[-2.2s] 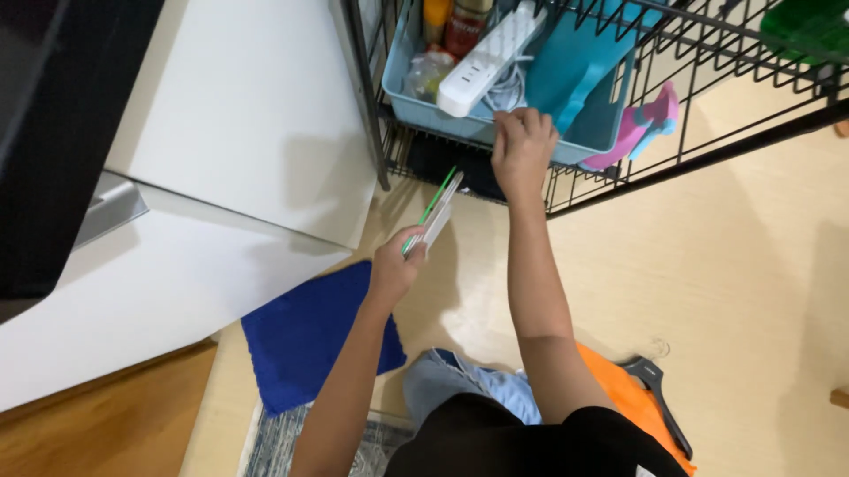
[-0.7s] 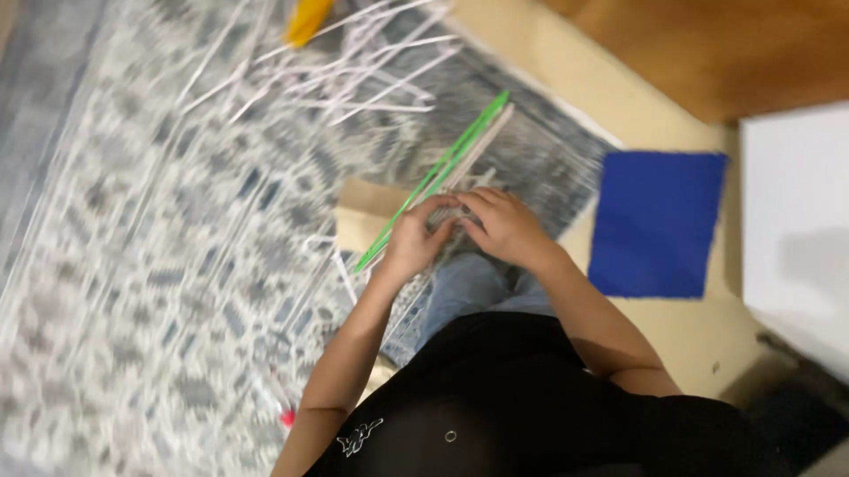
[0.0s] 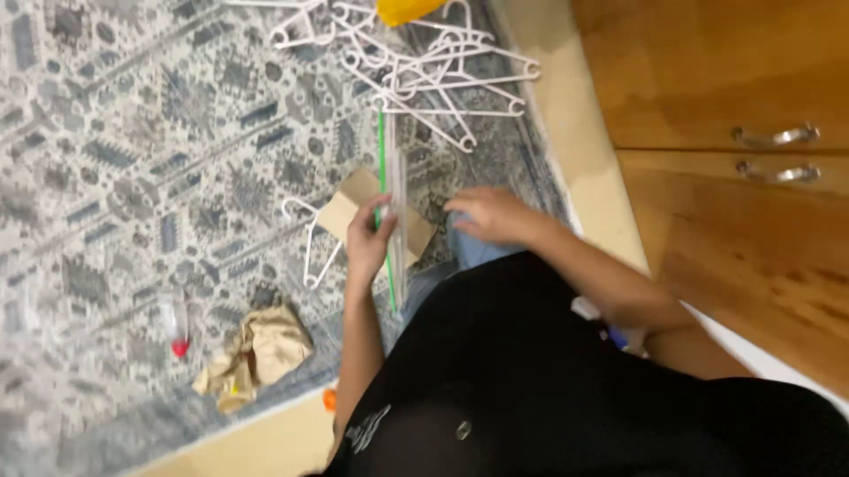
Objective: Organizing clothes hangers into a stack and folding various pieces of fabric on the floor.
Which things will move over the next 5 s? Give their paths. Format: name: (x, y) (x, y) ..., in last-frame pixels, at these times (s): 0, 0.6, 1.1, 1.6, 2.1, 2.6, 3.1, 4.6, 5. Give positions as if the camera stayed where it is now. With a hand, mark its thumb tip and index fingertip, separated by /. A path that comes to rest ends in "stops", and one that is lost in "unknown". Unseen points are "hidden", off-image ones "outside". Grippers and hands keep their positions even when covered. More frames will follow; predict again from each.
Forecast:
stack of green and white hangers: (393, 205) (367, 120) (384, 127) (396, 136) (386, 141) (358, 142) (363, 142) (389, 109) (372, 111)
pale pink plastic hanger: hidden hidden (430, 95) (430, 95) (430, 95) (420, 79) (419, 138) (379, 81) (375, 99)
left hand: (395, 211)/(390, 190) (386, 152)/(369, 134) (396, 152)/(375, 133) (405, 153)/(388, 139) (391, 158)/(375, 147) (368, 160)/(353, 150) (376, 159)/(360, 149) (413, 134)/(395, 121) (399, 142)/(382, 130)
right hand: (457, 222)/(448, 203) (450, 126)/(446, 112) (435, 122)/(433, 108) (413, 155)/(407, 137) (459, 162)/(455, 154) (450, 123)/(451, 108) (454, 147)/(456, 138) (416, 135)/(408, 129) (432, 111)/(424, 103)

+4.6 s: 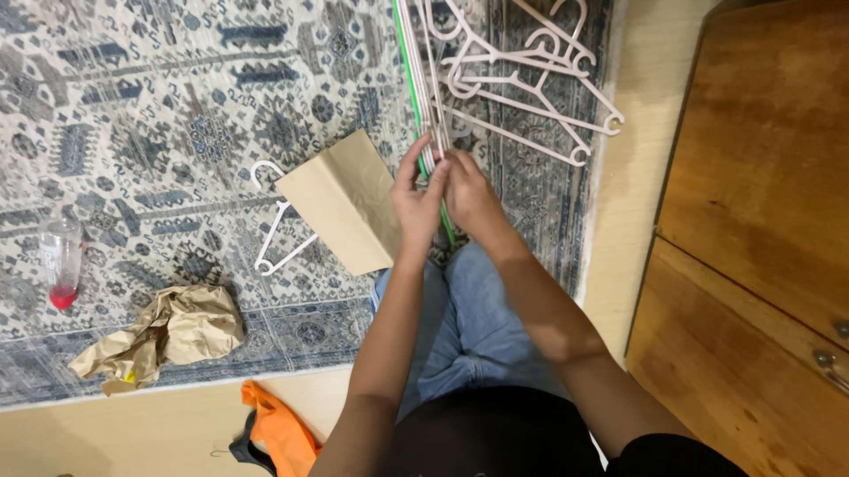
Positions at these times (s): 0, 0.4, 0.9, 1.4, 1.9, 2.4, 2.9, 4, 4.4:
stack of green and white hangers: (424, 119) (399, 110) (390, 145) (387, 136) (379, 126) (359, 154) (383, 141) (355, 161) (351, 158)
pale pink plastic hanger: (439, 99) (419, 115) hidden hidden hidden hidden hidden hidden hidden
pale pink plastic hanger: (497, 33) (497, 33) (521, 63) (482, 60) (485, 64) (415, 170) (446, 139) (375, 159) hidden
left hand: (444, 164)/(426, 137) (421, 164)/(403, 139) (404, 174)/(388, 152) (395, 165)/(379, 145) (402, 168)/(391, 147) (384, 172)/(375, 153) (394, 176)/(385, 158) (379, 195)/(357, 166) (365, 196)/(347, 171)
right hand: (448, 169)/(441, 156) (467, 124)/(460, 110) (468, 139)/(464, 120) (571, 119)/(570, 111) (544, 145)/(540, 148) (460, 180)/(458, 174) (510, 144)/(505, 141) (392, 158)/(388, 153) (437, 172)/(431, 142)

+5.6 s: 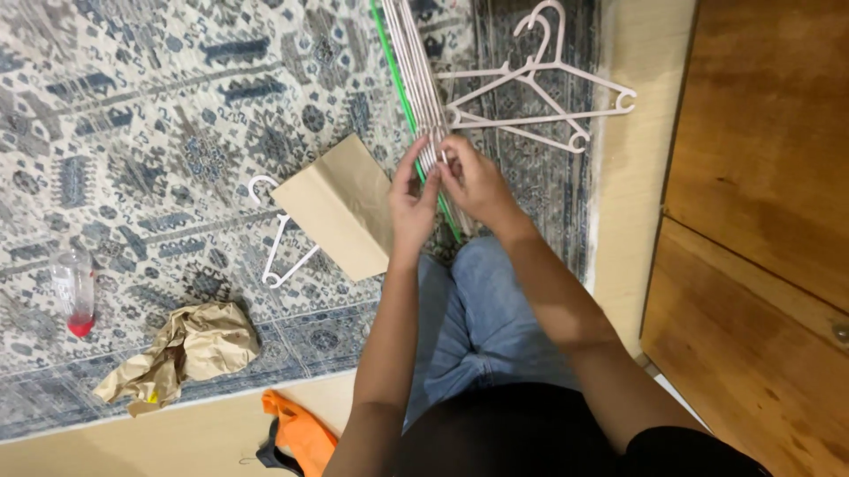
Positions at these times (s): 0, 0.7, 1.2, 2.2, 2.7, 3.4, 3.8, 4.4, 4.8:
stack of green and white hangers: (422, 117) (420, 137) (423, 150) (427, 146) (388, 149) (412, 125) (443, 105) (435, 135) (417, 136)
pale pink plastic hanger: (435, 113) (450, 101) (460, 114) hidden hidden hidden hidden hidden hidden
pale pink plastic hanger: (544, 93) (544, 93) (543, 118) (523, 192) (521, 214) (476, 104) (474, 84) (478, 122) hidden
pale pink plastic hanger: (504, 101) (504, 101) (504, 101) (504, 101) (504, 101) (504, 101) (504, 101) (504, 101) (493, 117)
left hand: (438, 171)/(425, 141) (439, 177)/(424, 151) (434, 187)/(421, 165) (439, 186)/(430, 164) (400, 189)/(387, 167) (431, 175)/(418, 148) (458, 164)/(447, 134) (445, 175)/(430, 143) (431, 181)/(417, 152)
right hand: (440, 171)/(443, 146) (492, 147)/(499, 112) (513, 138)/(520, 107) (509, 156)/(517, 127) (517, 162)/(513, 152) (462, 169)/(469, 166) (463, 175)/(463, 160) (509, 152)/(534, 120) (510, 144)/(544, 113)

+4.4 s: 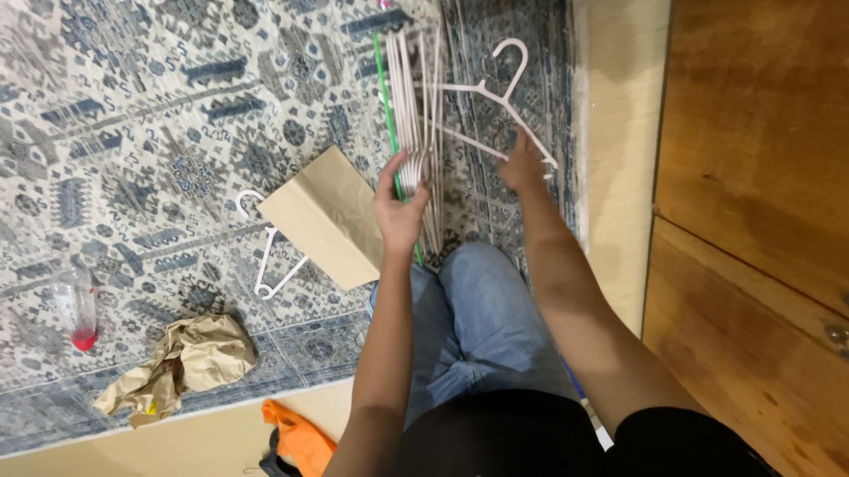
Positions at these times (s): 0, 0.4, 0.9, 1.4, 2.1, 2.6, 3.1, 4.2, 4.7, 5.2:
stack of green and white hangers: (409, 146) (393, 147) (398, 157) (359, 145) (256, 165) (253, 169) (298, 134) (289, 166) (249, 236) (209, 324)
pale pink plastic hanger: (484, 117) (473, 124) (461, 141) (495, 113) (106, 209) (86, 181) hidden hidden hidden hidden
pale pink plastic hanger: hidden hidden hidden hidden outside outside outside (340, 37) (257, 173) (158, 347)
left hand: (422, 185)/(404, 154) (410, 190)/(394, 163) (411, 192)/(397, 167) (378, 184)/(359, 160) (295, 195)/(263, 164) (288, 188)/(247, 159) (328, 159)/(298, 142) (324, 189)/(299, 178) (293, 259)/(265, 243) (265, 324)/(231, 310)
right hand: (495, 158)/(519, 125) (496, 150)/(529, 118) (490, 162)/(508, 146) (514, 151)/(514, 148) (343, 222)/(328, 192) (346, 211)/(330, 184) (353, 82)/(346, 56) (360, 89)/(356, 81) (350, 208)/(314, 194) (263, 340)/(213, 345)

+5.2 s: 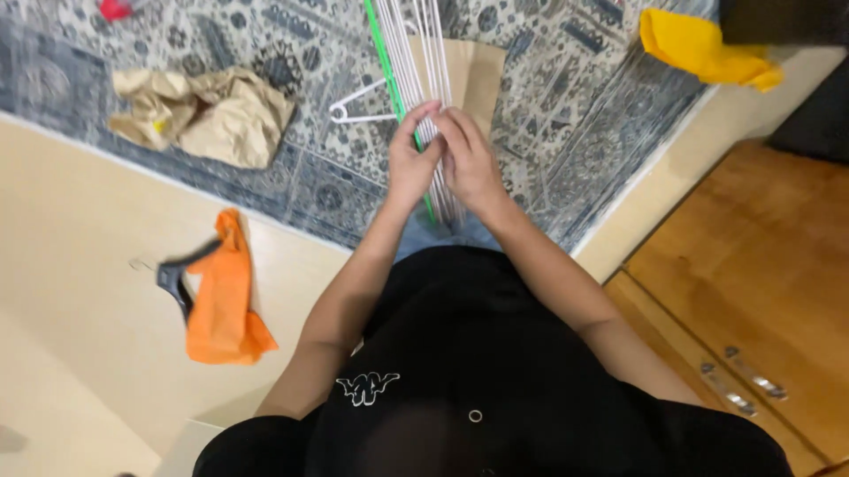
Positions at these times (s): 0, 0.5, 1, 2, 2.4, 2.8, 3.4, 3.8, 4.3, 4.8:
stack of green and white hangers: (419, 99) (450, 129) (366, 144) (348, 130) (345, 131) (353, 127) (346, 128) (385, 84) (392, 88) (411, 76)
small white plastic hanger: (374, 101) (374, 101) (374, 101) (374, 101) (395, 92) (391, 123) (385, 103) (403, 83) (414, 72) (437, 75)
flat brown paper bag: (458, 90) (458, 90) (439, 105) (502, 95) stops
left hand: (439, 138)/(434, 105) (474, 156)/(448, 122) (392, 170)/(368, 145) (370, 160)/(350, 143) (363, 165)/(343, 148) (371, 161)/(352, 143) (368, 153)/(350, 137) (403, 114)/(387, 91) (415, 115)/(400, 88) (437, 118)/(424, 92)
right hand: (452, 145)/(440, 116) (480, 174)/(472, 144) (447, 135)/(444, 117) (432, 107)/(439, 71) (441, 111)/(452, 70) (427, 146)/(438, 125) (425, 129)/(425, 124) (443, 154)/(433, 123) (438, 148)/(432, 120) (474, 136)/(473, 125)

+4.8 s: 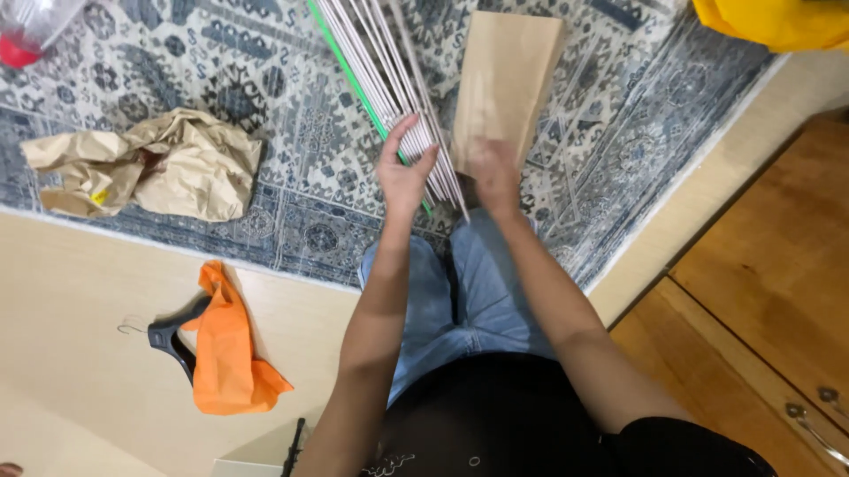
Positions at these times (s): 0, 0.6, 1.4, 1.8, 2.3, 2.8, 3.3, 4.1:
stack of green and white hangers: (395, 99) (474, 79) (449, 93) (443, 91) (454, 91) (481, 91) (471, 100) (453, 136)
translucent plastic hanger: (551, 173) (554, 155) (466, 100) (464, 88) (471, 86) (512, 120) (504, 125) (486, 144)
translucent plastic hanger: hidden hidden (575, 176) (575, 176) (575, 176) (575, 176) (559, 175) (509, 157)
left hand: (434, 147)/(414, 118) (502, 151)/(481, 101) (471, 139)/(436, 92) (472, 128)/(434, 85) (484, 123)/(447, 79) (508, 145)/(482, 103) (492, 155)/(457, 107) (473, 164)/(439, 125)
right hand: (481, 157)/(478, 143) (547, 137)/(561, 134) (493, 151)/(498, 123) (493, 157)/(497, 129) (486, 165)/(488, 139) (512, 173)/(519, 161) (536, 177)/(546, 165) (499, 106)/(492, 98)

